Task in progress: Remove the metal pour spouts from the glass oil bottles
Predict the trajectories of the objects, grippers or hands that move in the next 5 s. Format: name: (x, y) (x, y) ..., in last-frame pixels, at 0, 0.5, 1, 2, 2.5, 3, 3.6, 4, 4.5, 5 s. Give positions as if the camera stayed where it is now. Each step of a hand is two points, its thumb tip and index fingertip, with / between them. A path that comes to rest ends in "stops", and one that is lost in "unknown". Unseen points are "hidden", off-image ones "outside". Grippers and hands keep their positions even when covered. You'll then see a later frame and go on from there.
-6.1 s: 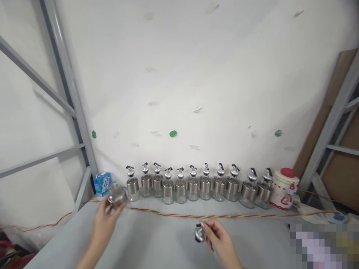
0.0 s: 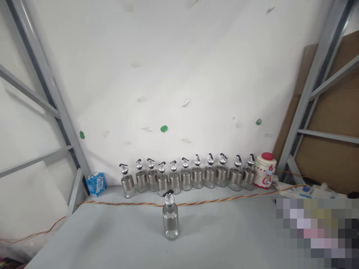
glass oil bottle with steel sleeve: (171, 221) (171, 221) (172, 222) (172, 227) (105, 192) (114, 187) stops
metal pour spout with black tip: (169, 197) (169, 197) (170, 199) (170, 205) (101, 177) (110, 171) stops
glass oil bottle with steel sleeve: (248, 178) (248, 178) (248, 178) (248, 178) (248, 178) (248, 178) (248, 178) (248, 178) (251, 174) (212, 196)
metal pour spout with black tip: (251, 160) (251, 160) (251, 160) (251, 160) (251, 160) (251, 160) (251, 160) (251, 160) (252, 160) (227, 173)

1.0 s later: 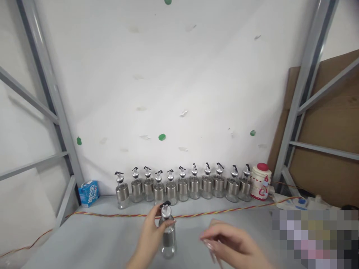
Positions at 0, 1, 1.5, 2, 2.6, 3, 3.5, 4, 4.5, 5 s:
glass oil bottle with steel sleeve: (168, 237) (168, 242) (98, 202) (109, 196) stops
metal pour spout with black tip: (166, 210) (166, 217) (95, 186) (106, 179) stops
glass oil bottle with steel sleeve: (245, 189) (245, 189) (245, 189) (245, 189) (245, 189) (245, 189) (248, 185) (209, 209) (174, 228) (180, 240)
metal pour spout with black tip: (247, 171) (247, 171) (247, 171) (247, 171) (247, 171) (247, 171) (248, 170) (224, 185) (193, 210) (200, 215)
left hand: (171, 220)/(166, 205) (172, 249)/(164, 219) (111, 196)/(95, 194) (114, 196)/(104, 191) (131, 196)/(127, 191) (151, 208)/(147, 204) unknown

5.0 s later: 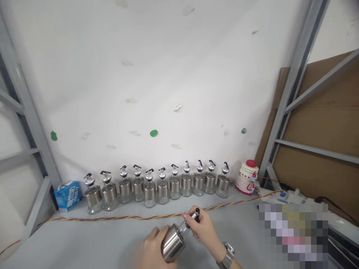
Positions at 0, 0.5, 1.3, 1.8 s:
glass oil bottle with steel sleeve: (172, 244) (160, 227) stops
metal pour spout with black tip: (195, 216) (186, 219) (186, 225) (186, 215)
left hand: (168, 260)/(172, 231) (146, 234)/(161, 214) (146, 234)/(163, 215) (148, 240)/(163, 213)
right hand: (184, 213)/(191, 219) (181, 213)/(183, 225) (179, 216)/(182, 225) (180, 218)/(182, 215)

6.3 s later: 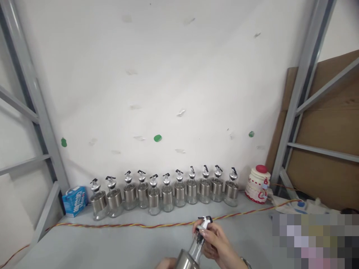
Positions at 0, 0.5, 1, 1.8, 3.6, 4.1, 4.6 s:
glass oil bottle with steel sleeve: hidden hidden hidden hidden (240, 193) (248, 191) hidden
metal pour spout with black tip: (205, 223) (202, 221) (215, 209) (198, 219) (175, 242) stops
black spout stopper: (200, 236) (196, 231) (207, 212) (197, 223) (179, 242) stops
right hand: (201, 228)/(195, 231) (198, 224)/(193, 225) (208, 209)/(204, 209) (199, 213)/(193, 221) (226, 197)/(236, 192) (242, 195)/(247, 191) unknown

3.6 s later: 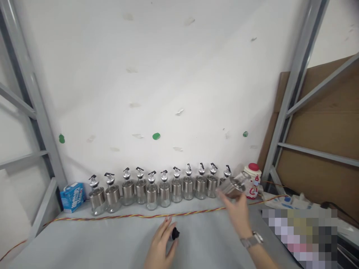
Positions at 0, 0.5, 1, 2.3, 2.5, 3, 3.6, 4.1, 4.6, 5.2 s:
glass oil bottle with steel sleeve: (232, 188) (240, 187) hidden (236, 186) stops
metal pour spout with black tip: (172, 234) (173, 237) (171, 236) (169, 237) (170, 238) (172, 238) (179, 238) (179, 241) (179, 242) (181, 245)
left hand: (173, 239)/(175, 223) (172, 243)/(177, 229) (170, 243)/(175, 227) (161, 242)/(169, 232) (163, 242)/(171, 235) (165, 242)/(172, 240) (179, 243)/(179, 243) (181, 236)/(179, 253) (179, 232)/(178, 250) (182, 240)/(181, 259)
right hand: (220, 192)/(229, 188) (234, 191)/(239, 187) unknown

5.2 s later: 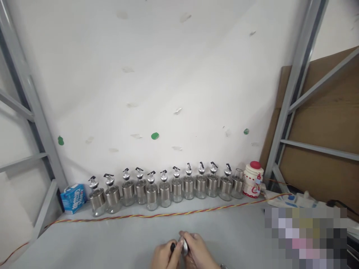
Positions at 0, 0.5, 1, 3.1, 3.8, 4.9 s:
metal pour spout with black tip: (181, 247) (179, 250) (181, 247) hidden (172, 238) (176, 243)
black spout stopper: hidden hidden hidden (185, 224) (194, 224) (194, 224)
left hand: (182, 241)/(181, 261) (179, 234)/(177, 255) (182, 239)/(182, 259) unknown
right hand: (179, 227)/(183, 246) (181, 236)/(185, 250) (181, 227)/(187, 246) (185, 228)/(186, 229) (180, 230)/(180, 243) (178, 249)/(179, 252)

